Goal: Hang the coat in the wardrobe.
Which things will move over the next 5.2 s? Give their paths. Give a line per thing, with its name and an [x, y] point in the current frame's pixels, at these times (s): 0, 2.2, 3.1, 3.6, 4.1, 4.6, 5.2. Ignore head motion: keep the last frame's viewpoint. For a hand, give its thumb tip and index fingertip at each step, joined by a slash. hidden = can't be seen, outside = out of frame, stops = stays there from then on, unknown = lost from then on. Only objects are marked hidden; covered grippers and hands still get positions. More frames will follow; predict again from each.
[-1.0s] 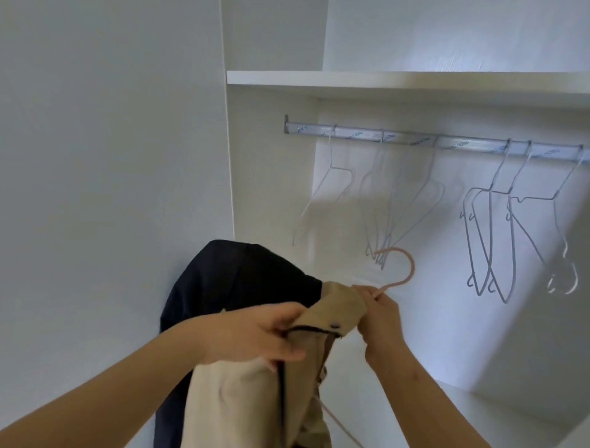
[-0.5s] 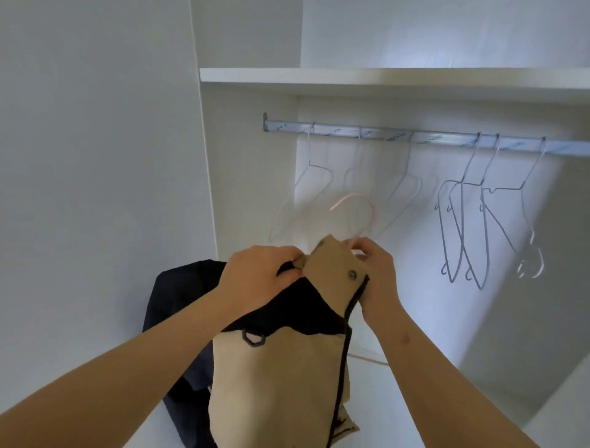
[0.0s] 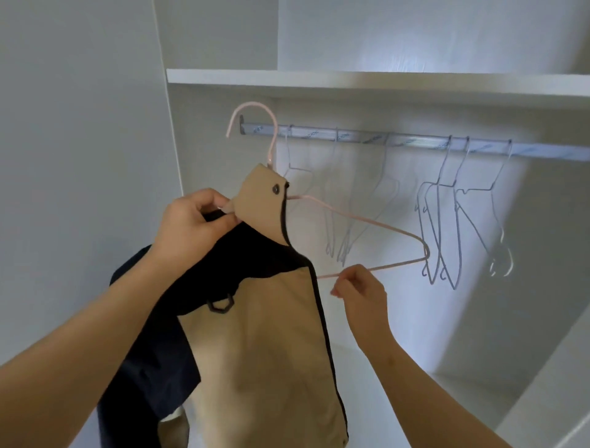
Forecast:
tan and black coat: [244, 333] [189, 299] [288, 330] [305, 329] [291, 344] [279, 341] [257, 333]
pink hanger: [300, 208] [216, 144] [323, 246] [330, 231] [345, 239] [301, 223] [275, 220]
left hand: [237, 215]/[235, 214] [159, 165]/[161, 152] [244, 240]/[245, 235] [275, 248]/[285, 237] [244, 263]/[257, 259] [267, 231]/[252, 248] [234, 224]/[236, 222]
right hand: [337, 282]/[334, 284] [266, 313]/[258, 321] [397, 225]/[391, 245] [355, 213]/[351, 224] [374, 216]/[367, 233] [325, 202]/[340, 226] [326, 227]/[316, 227]

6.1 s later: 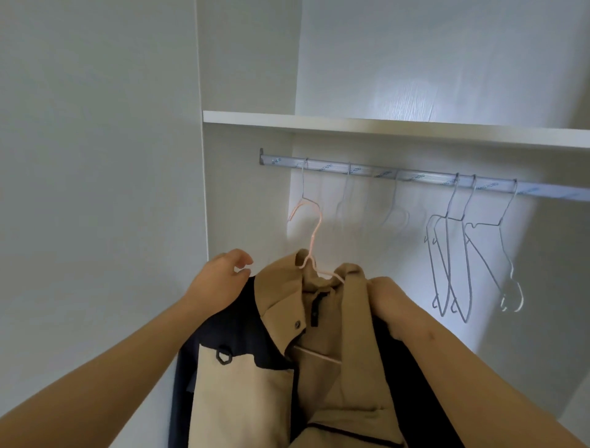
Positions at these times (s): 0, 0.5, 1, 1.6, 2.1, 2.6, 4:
tan and black coat: [295, 365] [269, 343] [229, 320] [237, 272] [257, 241] [259, 249] [229, 310]
pink hanger: [311, 263] [251, 239] [223, 210] [246, 175] [260, 158] [256, 176] [230, 215]
left hand: [246, 265]/[251, 258] [228, 263]/[231, 271] [225, 268]/[231, 263] [223, 213]/[226, 200] [246, 187]/[249, 181] [246, 205]/[252, 199] outside
right hand: [349, 279]/[348, 302] [263, 285]/[254, 286] [244, 255]/[228, 238] [277, 230]/[272, 230] [286, 202]/[280, 201] [287, 217]/[283, 216] outside

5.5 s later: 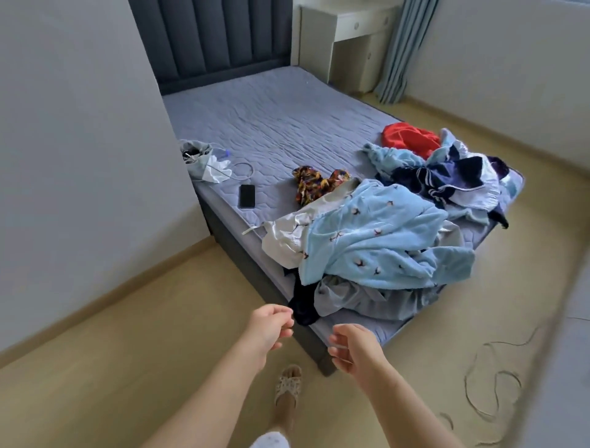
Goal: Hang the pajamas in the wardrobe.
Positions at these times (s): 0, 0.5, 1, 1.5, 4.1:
light blue fleece pajama top: [383, 236] [383, 236] [383, 236] [378, 233] [340, 221]
left hand: [286, 311]/[294, 312] [320, 233]/[325, 234] [338, 249]/[344, 247] [342, 247]/[332, 243] [309, 168]/[305, 171]
right hand: [334, 335]/[333, 332] [367, 259]/[369, 254] [386, 244]/[383, 244] [391, 254]/[389, 253] [367, 142]/[379, 144]

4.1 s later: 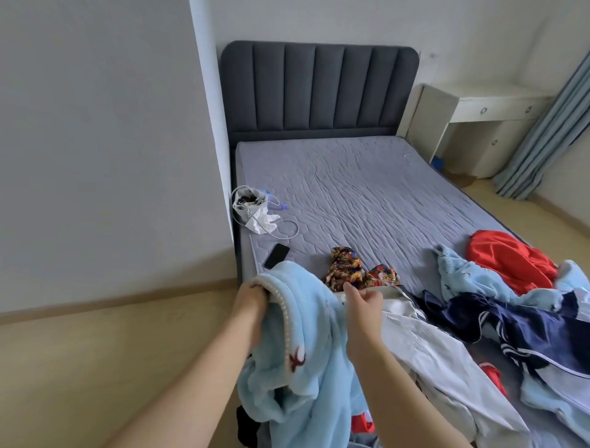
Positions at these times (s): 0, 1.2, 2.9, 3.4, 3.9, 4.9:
light blue fleece pajama top: [300, 356] [287, 370] hidden hidden hidden hidden
left hand: [262, 287]/[266, 285] [244, 288]/[261, 294] unknown
right hand: [343, 283]/[354, 294] [281, 345]/[292, 319] unknown

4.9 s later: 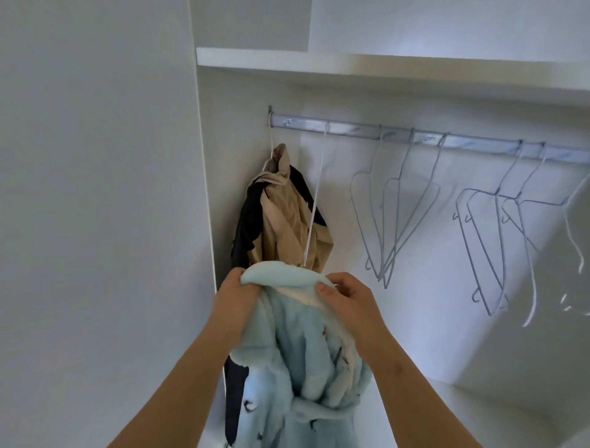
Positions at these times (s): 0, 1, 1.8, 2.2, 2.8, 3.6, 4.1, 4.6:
light blue fleece pajama top: [295, 356] [258, 310] [245, 404] [251, 439] outside [258, 440] [260, 442] [250, 434]
white hanger: [316, 199] [318, 185] [323, 248] [329, 339] [354, 369] [333, 386] [336, 359] [306, 311]
left hand: [255, 276]/[258, 274] [216, 241]/[215, 238] [208, 294]/[206, 295] [232, 319]/[229, 321] [231, 328]/[225, 335] [278, 329]/[281, 319] [315, 362]/[306, 326] [271, 309]/[261, 289]
right hand: [317, 281]/[317, 283] [315, 213]/[308, 206] [322, 327]/[321, 318] [327, 374]/[340, 380] [377, 365]/[385, 405] [341, 360]/[366, 390] [337, 341]/[340, 373] [390, 362]/[387, 363]

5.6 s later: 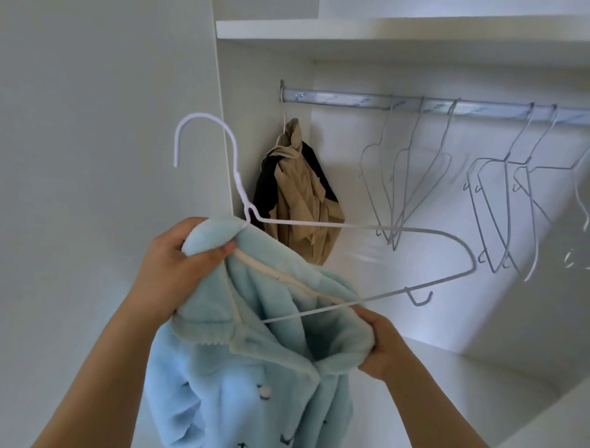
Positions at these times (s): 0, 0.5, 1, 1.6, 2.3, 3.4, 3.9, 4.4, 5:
light blue fleece pajama top: [258, 342] [316, 372] [317, 364] [299, 371] [319, 358] [316, 365] [330, 370] [348, 367] [337, 346]
white hanger: [277, 240] [313, 283] [286, 286] [294, 294] [312, 249] [325, 284] [345, 276] [342, 277] [344, 271]
left hand: [236, 243]/[231, 228] [280, 291]/[278, 277] [290, 278]/[274, 269] [293, 285]/[284, 283] [322, 271]/[303, 260] [294, 291]/[304, 277] [356, 290]/[335, 279] [327, 252]/[331, 243] [307, 248]/[299, 259]
right hand: [345, 308]/[335, 314] [461, 302]/[401, 316] [419, 301]/[399, 303] [412, 316]/[418, 320] [330, 342]/[326, 325] [345, 305]/[351, 288] [364, 309]/[373, 295] [369, 312]/[376, 300] [412, 289]/[412, 322]

